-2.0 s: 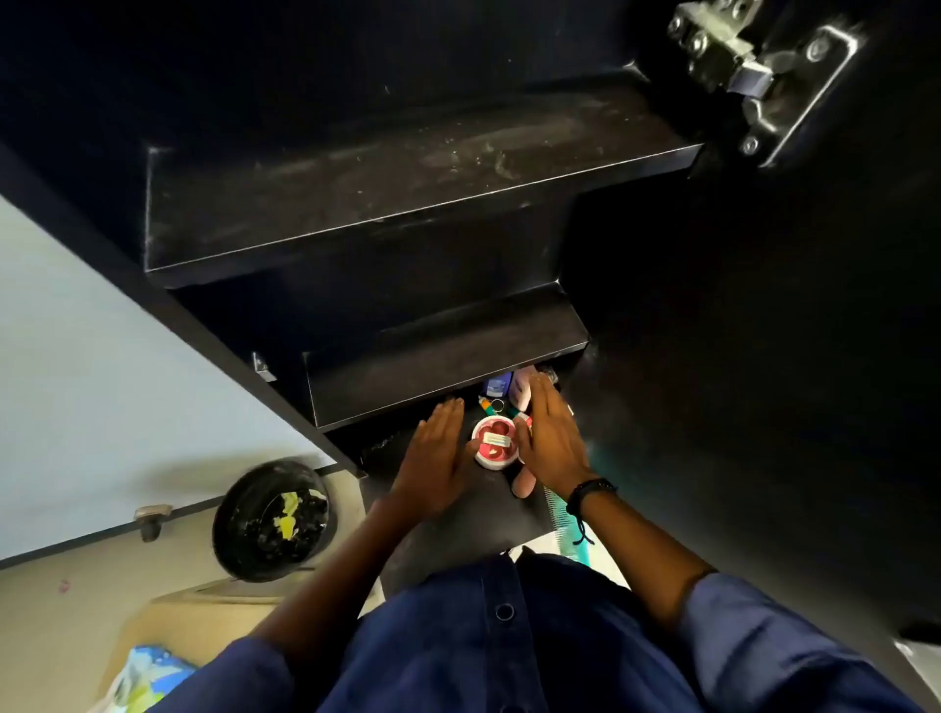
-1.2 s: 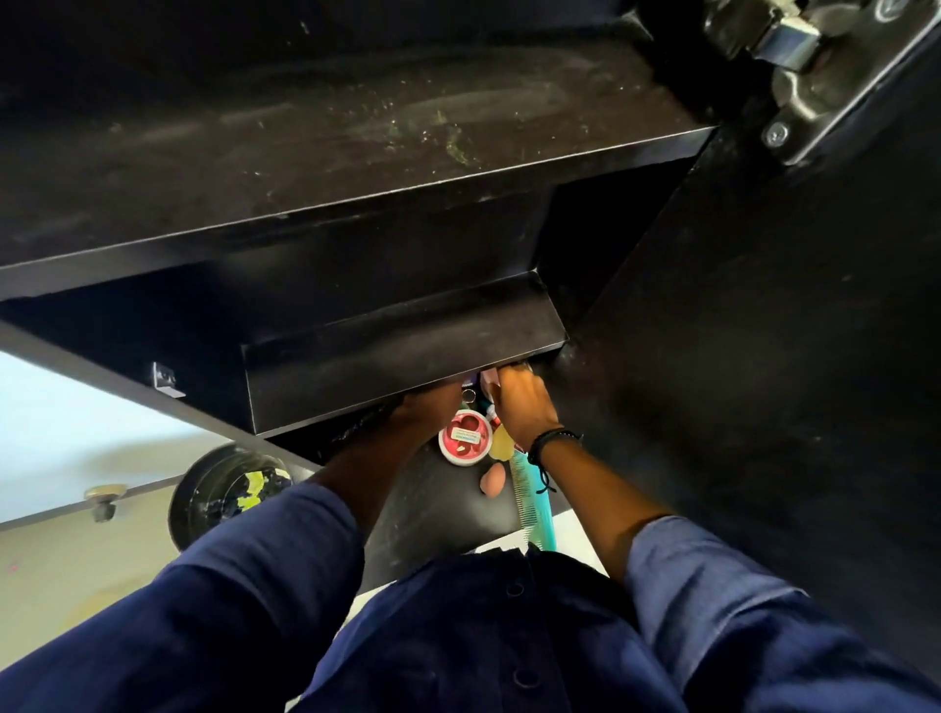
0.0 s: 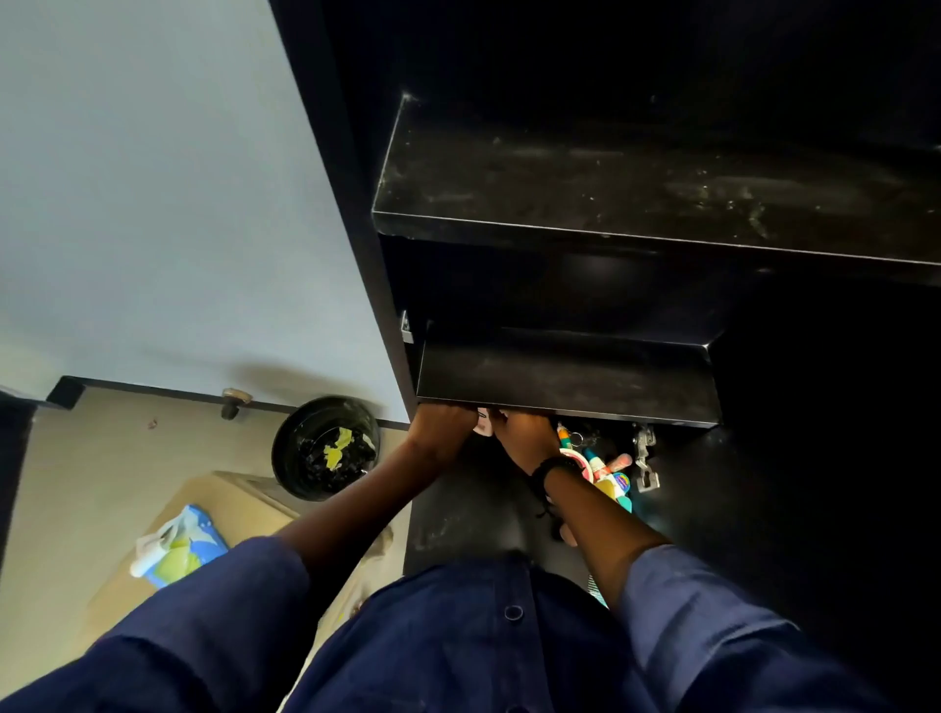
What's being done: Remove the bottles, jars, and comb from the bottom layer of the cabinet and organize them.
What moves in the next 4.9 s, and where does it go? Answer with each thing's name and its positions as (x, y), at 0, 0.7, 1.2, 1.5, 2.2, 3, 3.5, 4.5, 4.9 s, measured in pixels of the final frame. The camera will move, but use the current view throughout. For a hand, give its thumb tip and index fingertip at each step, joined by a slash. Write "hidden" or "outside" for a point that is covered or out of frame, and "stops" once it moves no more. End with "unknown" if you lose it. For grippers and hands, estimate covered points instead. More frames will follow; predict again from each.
round red and white jar: (575, 466) (575, 466) (552, 477) (550, 478) (437, 464) (446, 465) stops
peach makeup sponge: (569, 534) (569, 534) (569, 534) (569, 534) (569, 534) (569, 533) (511, 473) (468, 432) (468, 432)
yellow makeup sponge: (606, 487) (606, 487) (606, 487) (606, 487) (606, 487) (606, 487) (606, 487) (557, 479) (538, 477)
left hand: (458, 418)/(465, 408) (436, 487)/(457, 427) (434, 524)/(437, 467) (409, 529)/(411, 474) (367, 543)/(365, 487) (468, 559)/(470, 504) (454, 541)/(453, 483) (455, 539)/(454, 479) (446, 538)/(445, 482)
right hand: (493, 406)/(502, 397) (510, 433)/(521, 422) (533, 495)/(554, 460) (550, 486)/(559, 457) (421, 488)/(440, 436) (578, 527)/(589, 504) (519, 478)/(516, 451) (581, 491)/(592, 465) (541, 482)/(541, 455)

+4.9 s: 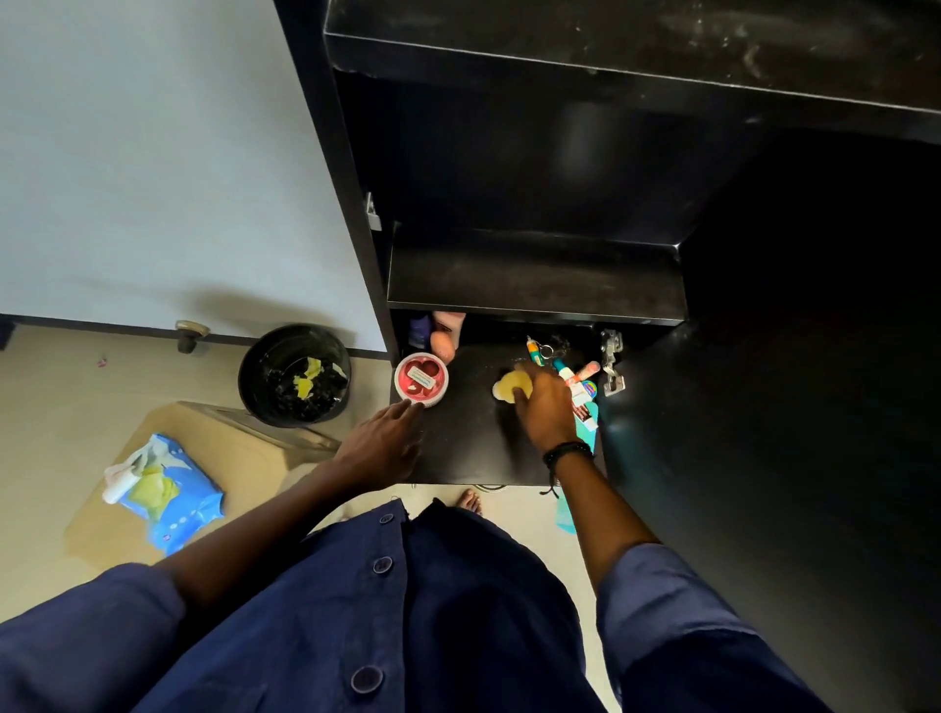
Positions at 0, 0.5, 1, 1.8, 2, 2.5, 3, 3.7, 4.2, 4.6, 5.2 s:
yellow makeup sponge: (512, 385) (458, 371) stops
green and orange keychain: (537, 353) (537, 353) (537, 349) (466, 435) (429, 439) (421, 417) stops
small peach cosmetic stick: (587, 372) (587, 372) (587, 372) (587, 372) (587, 372) (587, 372) hidden hidden (483, 369) (469, 352) (467, 351)
pair of small white and red ointment tubes: (579, 400) (579, 400) (579, 400) (579, 400) (579, 400) (579, 400) (579, 400) (579, 400) (579, 400) (579, 400) (560, 370)
left hand: (425, 443)/(422, 392) (409, 434)/(410, 385) (426, 429)/(427, 381) (402, 459)/(399, 415) (386, 466)/(386, 421) (372, 475)/(375, 428) (427, 454)/(420, 399) (433, 455)/(427, 406) (412, 458)/(407, 407) (400, 453)/(396, 403) (431, 455)/(428, 408)
right hand: (515, 388)/(514, 364) (452, 372)/(457, 348) (531, 385)/(533, 365) (469, 452)/(469, 436) (435, 454)/(440, 445) (442, 442)/(443, 418) (563, 394)/(586, 357) (577, 389)/(569, 363) (493, 368)/(487, 357) (475, 360)/(467, 358) (545, 393)/(553, 374)

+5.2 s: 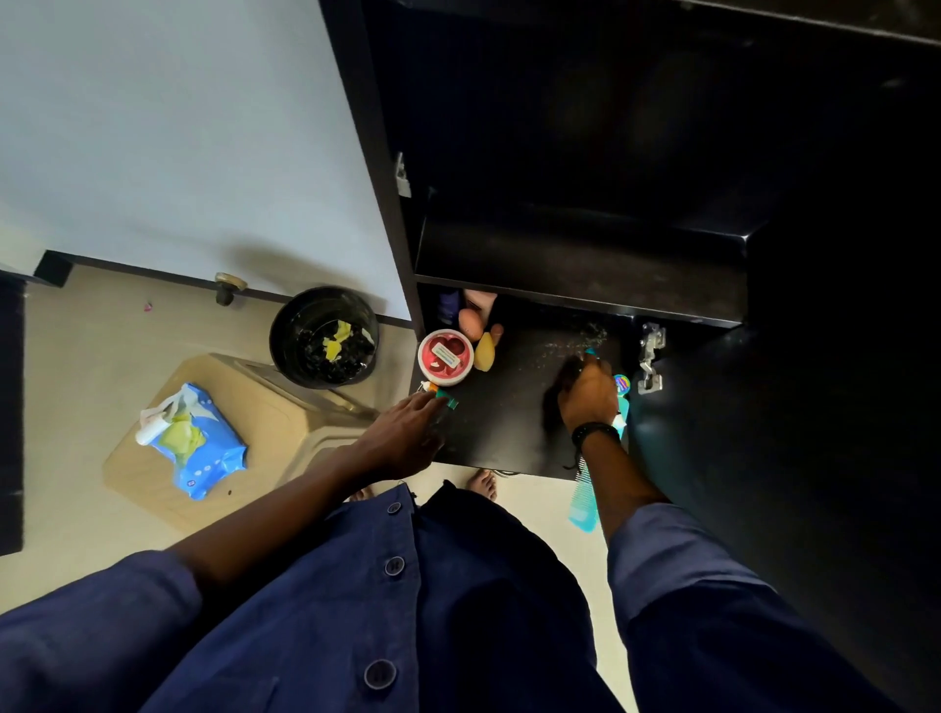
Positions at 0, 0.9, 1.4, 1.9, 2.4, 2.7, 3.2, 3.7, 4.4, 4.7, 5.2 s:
pair of small white and red ointment tubes: (594, 365) (592, 385) (512, 417) (461, 420) (429, 413) (438, 368) (441, 355) stops
tiny jar with blue multicolored lid: (620, 385) (620, 385) (620, 385) (620, 385) (620, 385) (620, 385) (620, 385) (570, 379) (504, 372) stops
left hand: (447, 438)/(449, 388) (453, 453)/(457, 410) (452, 439)/(449, 414) (460, 404)/(453, 397) (439, 395)/(430, 374) (427, 393)/(427, 390) (428, 388)/(419, 371) (440, 395)/(420, 379) (423, 403)/(399, 387) (421, 416)/(401, 397) (432, 438)/(421, 416)
right hand: (574, 384)/(586, 365) (580, 399)/(594, 388) (498, 426)/(509, 422) (452, 434)/(457, 416) (430, 410)/(440, 385) (438, 371)/(452, 355) (465, 385)/(468, 370) (591, 394)/(612, 373) (497, 377)/(500, 358) (523, 388)/(530, 368) (574, 458)/(611, 453)

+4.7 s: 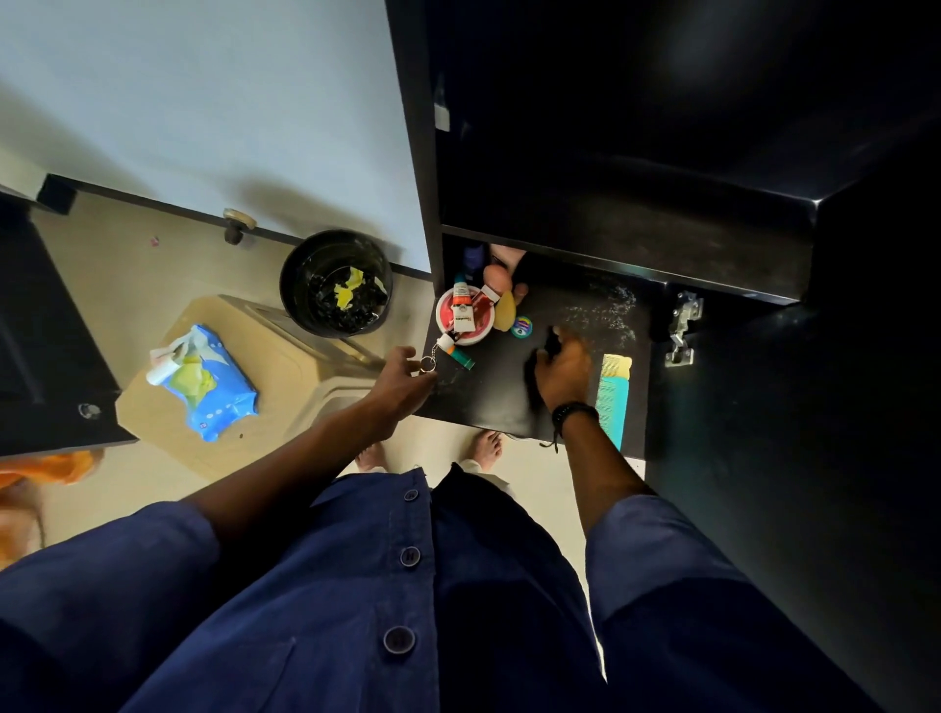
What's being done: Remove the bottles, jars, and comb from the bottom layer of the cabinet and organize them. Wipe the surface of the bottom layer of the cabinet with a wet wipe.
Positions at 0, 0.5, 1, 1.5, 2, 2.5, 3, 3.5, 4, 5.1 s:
teal and yellow combs: (612, 412) (606, 429) (542, 403) (469, 381) (470, 375) (491, 371) stops
left hand: (436, 375)/(416, 354) (447, 399)/(435, 375) (431, 411)/(421, 390) (394, 417)/(381, 395) (381, 417)/(372, 393) (238, 439)/(233, 412) (178, 433)/(171, 402) (192, 399)/(182, 361) (195, 413)/(205, 385) (170, 398)/(162, 362)
right hand: (543, 352)/(552, 332) (589, 426)/(628, 424) (539, 397)/(545, 403) (472, 381)/(475, 382) (455, 394)/(467, 394) (272, 417)/(284, 396) (209, 426)/(205, 383) (217, 410)/(216, 368) (221, 408)/(226, 369) (191, 367)/(195, 334)

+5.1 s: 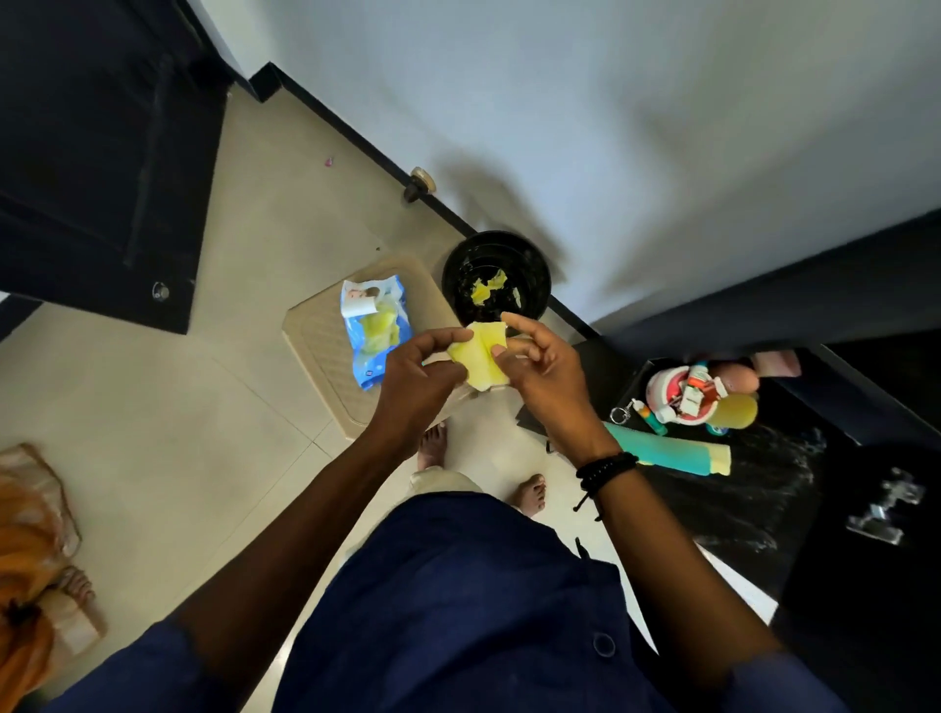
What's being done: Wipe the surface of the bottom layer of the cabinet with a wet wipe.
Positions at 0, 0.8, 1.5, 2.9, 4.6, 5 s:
yellow wet wipe: (482, 354) (689, 454) (805, 501) (813, 472) (671, 500) (739, 507)
left hand: (469, 374)/(474, 338) (681, 460)/(697, 431) (825, 490)/(911, 454) (782, 483)/(917, 422) (788, 461)/(917, 424) (779, 457)/(914, 422)
right hand: (501, 356)/(506, 323) (702, 466)/(701, 441) (812, 507)/(817, 501) (793, 494)/(798, 484) (638, 526)/(654, 499) (713, 527)/(729, 502)

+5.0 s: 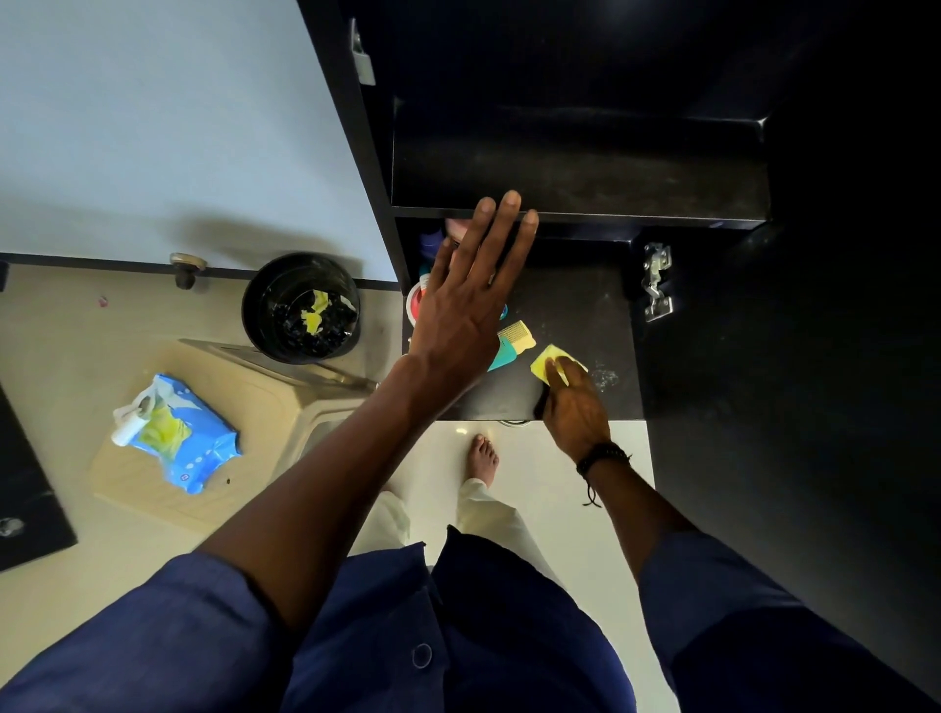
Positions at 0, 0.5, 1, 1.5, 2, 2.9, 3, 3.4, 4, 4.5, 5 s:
yellow wet wipe: (557, 366) (545, 304) (558, 360) (539, 383) (595, 375) (548, 407) (583, 380) (570, 252) (589, 261) (597, 277) (534, 295)
right hand: (547, 398)/(549, 367) (545, 343)/(535, 306) (568, 411)/(555, 373) (537, 414)/(530, 380) (574, 414)/(575, 386) (551, 444)/(546, 416) (579, 406)/(585, 387) (549, 293)/(554, 265) (551, 287)/(564, 274) (601, 314)/(582, 278) (548, 331)/(529, 299)

